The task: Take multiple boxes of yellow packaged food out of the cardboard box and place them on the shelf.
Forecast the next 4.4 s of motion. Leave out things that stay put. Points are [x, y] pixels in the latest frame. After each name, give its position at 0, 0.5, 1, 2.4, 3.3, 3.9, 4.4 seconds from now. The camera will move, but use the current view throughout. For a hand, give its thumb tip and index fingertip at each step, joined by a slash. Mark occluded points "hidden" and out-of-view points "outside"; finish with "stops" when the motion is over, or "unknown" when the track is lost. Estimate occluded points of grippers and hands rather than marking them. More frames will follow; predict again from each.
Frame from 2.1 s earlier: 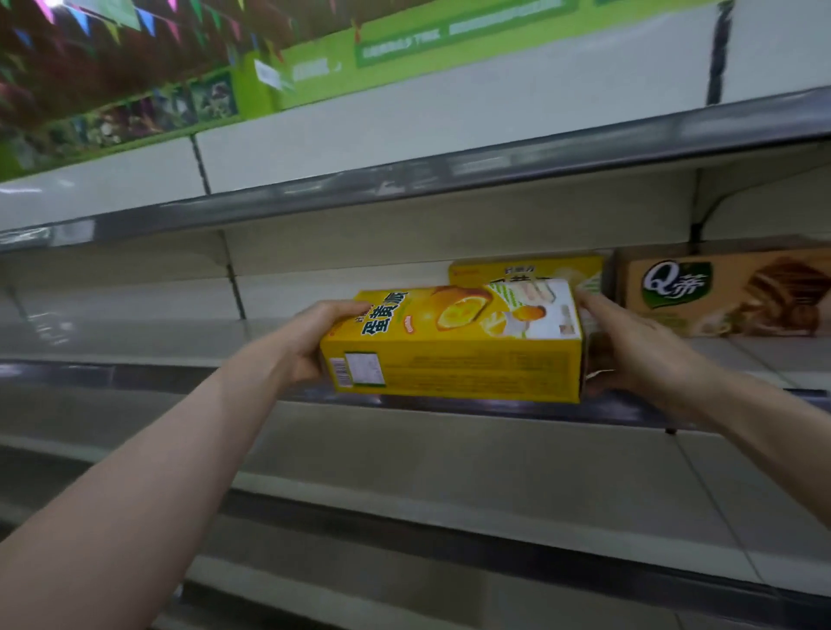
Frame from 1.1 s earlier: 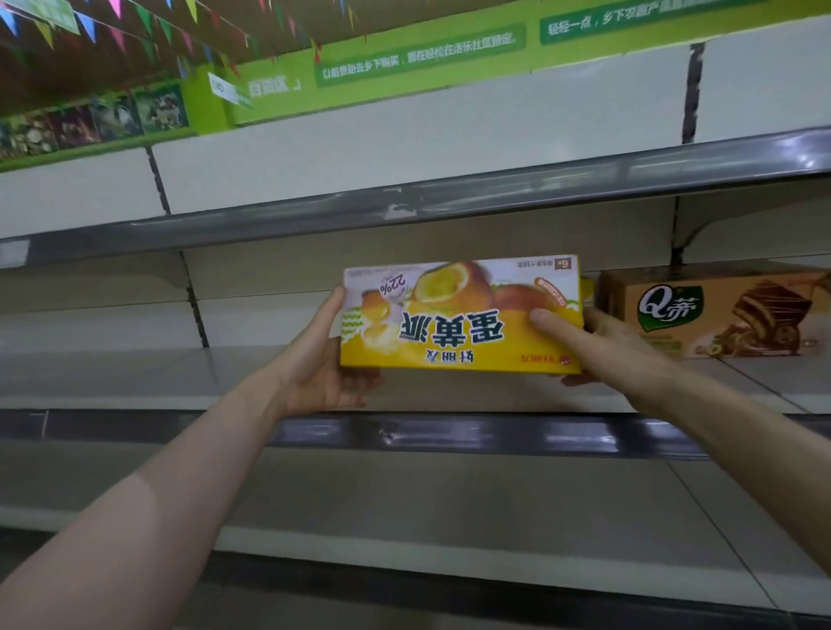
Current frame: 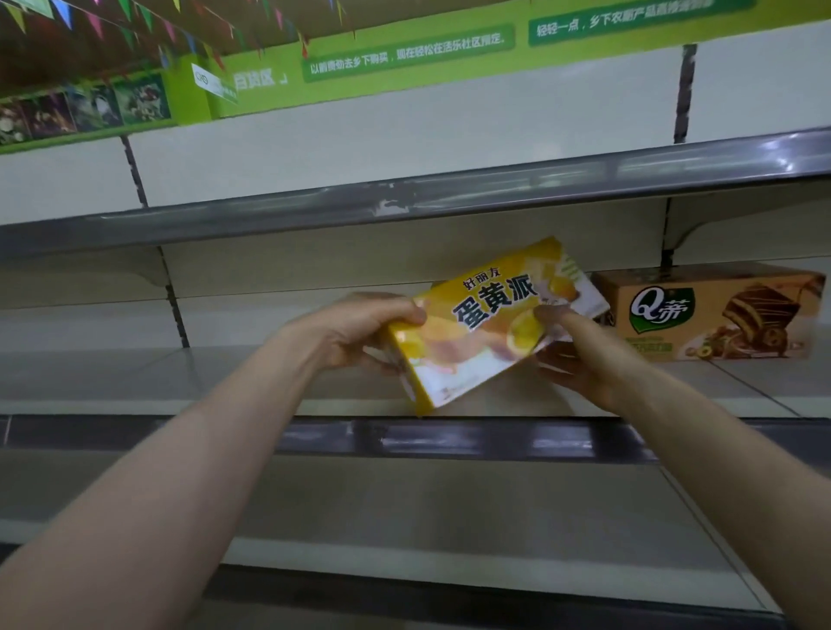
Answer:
yellow egg-yolk pie box: [493, 322] [498, 338] [508, 325] [497, 354] stops
left hand: [423, 325]/[425, 320] [449, 333]/[449, 293] [467, 328]/[461, 287] [246, 503]/[226, 465] unknown
right hand: [532, 317]/[533, 321] [549, 346]/[562, 280] [554, 329]/[559, 283] [291, 520]/[285, 494] unknown

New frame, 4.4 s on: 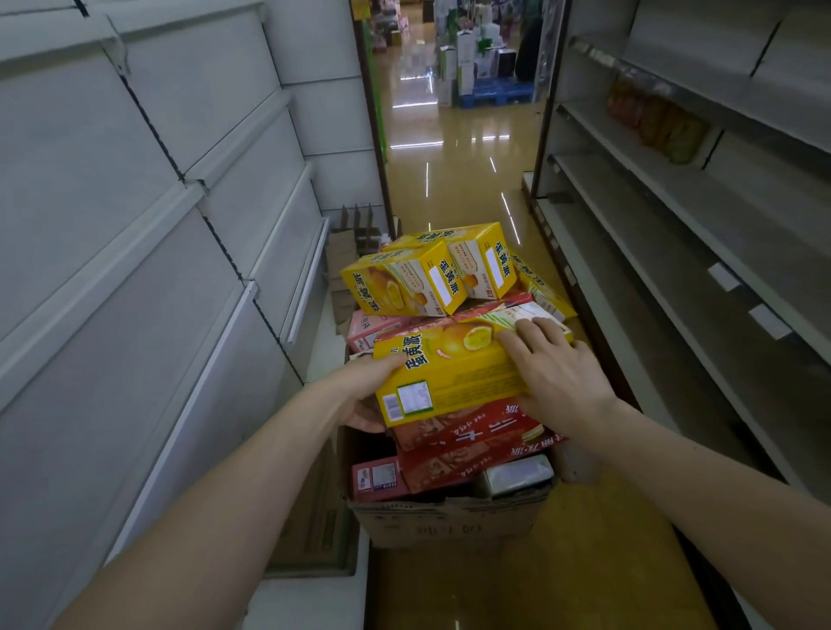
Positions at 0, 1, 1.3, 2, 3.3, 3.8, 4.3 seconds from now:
yellow egg-yolk pie box: [461, 366] outside outside hidden hidden hidden hidden
left hand: [408, 354]/[403, 377] outside outside unknown
right hand: [513, 391]/[500, 324] outside unknown

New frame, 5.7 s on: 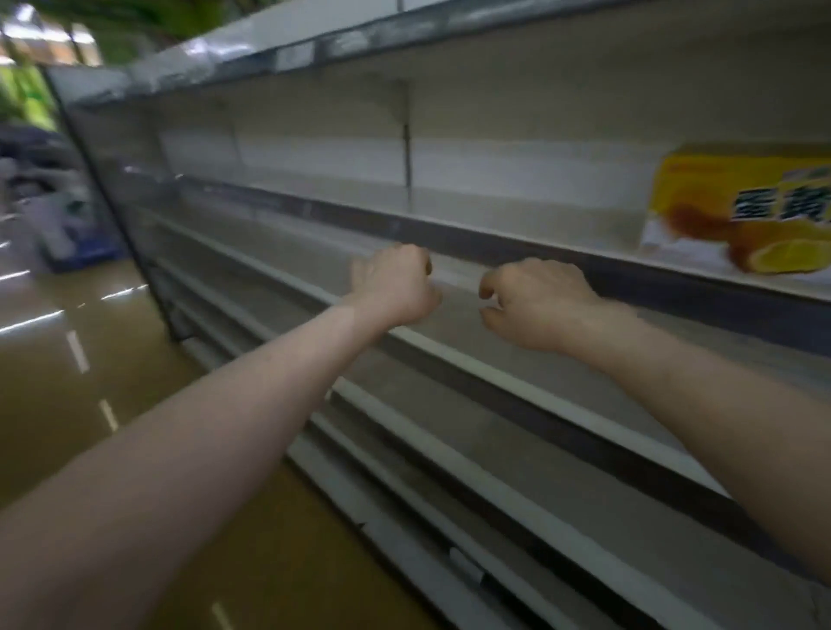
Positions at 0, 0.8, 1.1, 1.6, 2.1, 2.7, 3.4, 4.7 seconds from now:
yellow egg-yolk pie box: hidden outside outside outside outside outside [157, 310] [515, 184]
left hand: [438, 285]/[427, 268] outside outside outside outside outside [25, 327]/[30, 326] [436, 154]/[434, 163]
right hand: [481, 302]/[480, 290] outside outside outside outside outside [93, 254]/[116, 257] [615, 128]/[595, 129]

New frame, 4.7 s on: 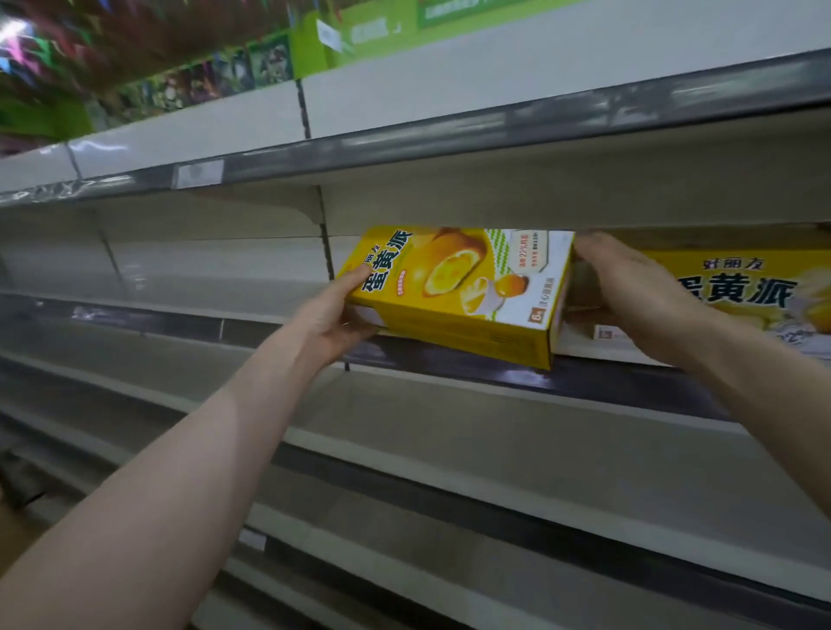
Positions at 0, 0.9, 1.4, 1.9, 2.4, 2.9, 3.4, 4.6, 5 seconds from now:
yellow egg-yolk pie box: [457, 288] [454, 260] [470, 261] [485, 283] [473, 269] [496, 269] [503, 266] [515, 264] [515, 264]
left hand: [378, 272]/[378, 282] [399, 236]/[415, 261] [413, 248]/[433, 278] [468, 272]/[464, 281] [442, 279]/[428, 269] [473, 278]/[449, 236] [483, 280]/[466, 236] [368, 328]/[361, 318] [204, 449]/[187, 434]
right hand: [564, 244]/[541, 244] [509, 232]/[516, 254] [488, 228]/[484, 246] [477, 255]/[492, 267] [519, 273]/[505, 224] [545, 274]/[544, 233] [552, 264]/[541, 222] [399, 347]/[400, 339] [215, 452]/[215, 430]

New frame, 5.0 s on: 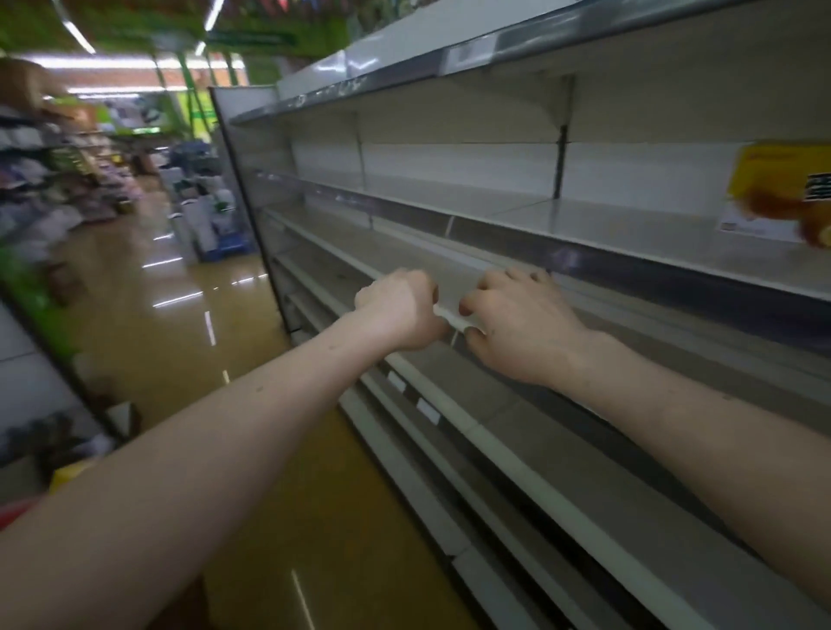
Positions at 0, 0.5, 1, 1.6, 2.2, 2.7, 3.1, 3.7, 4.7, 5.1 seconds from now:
yellow egg-yolk pie box: hidden [89, 535] [84, 510] [111, 515] [187, 431] [320, 336] [497, 287] [782, 255] [783, 161] [755, 172]
left hand: [445, 317]/[431, 302] [154, 434]/[148, 410] [67, 508]/[62, 473] [93, 477]/[66, 473] [172, 383]/[157, 384] [295, 274]/[286, 273] [433, 206]/[409, 217] [628, 198]/[622, 215] [669, 123]/[659, 181] [686, 111]/[681, 156]
right hand: [460, 320]/[458, 304] [182, 452]/[191, 425] [116, 531]/[140, 481] [141, 543]/[164, 510] [220, 428]/[238, 407] [363, 318]/[380, 302] [543, 240]/[565, 232] outside outside outside

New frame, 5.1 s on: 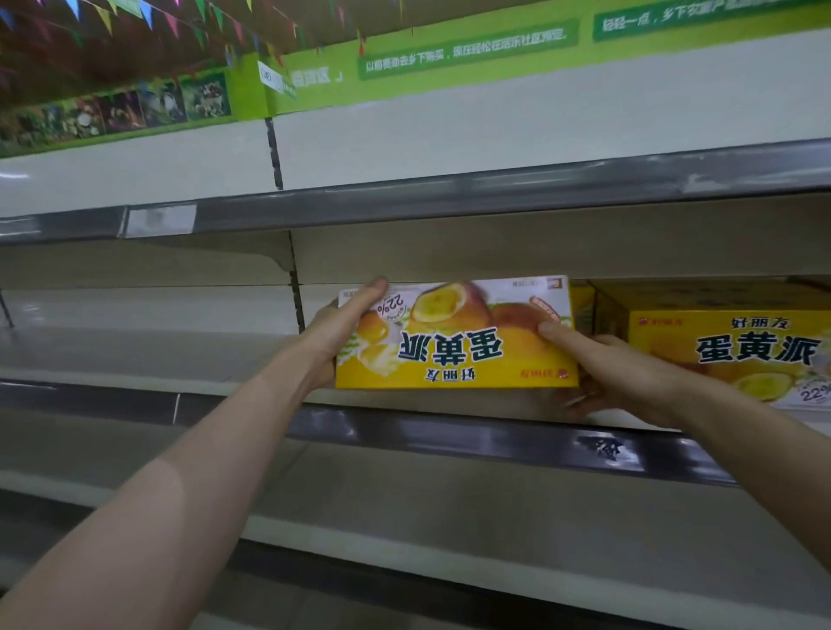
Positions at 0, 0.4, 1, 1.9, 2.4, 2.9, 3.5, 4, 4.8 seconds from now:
yellow egg-yolk pie box: [457, 334] [495, 319] [487, 329] [517, 327] [524, 326] [536, 343] hidden hidden hidden
left hand: [392, 284]/[397, 312] [434, 321]/[444, 336] [418, 306]/[419, 314] [486, 342]/[421, 283] [473, 333]/[471, 287] [412, 387]/[394, 367] outside unknown
right hand: [534, 327]/[532, 359] [489, 306]/[495, 320] [504, 328]/[494, 302] [551, 326]/[526, 283] [521, 348]/[503, 303] [450, 416]/[431, 404] outside unknown

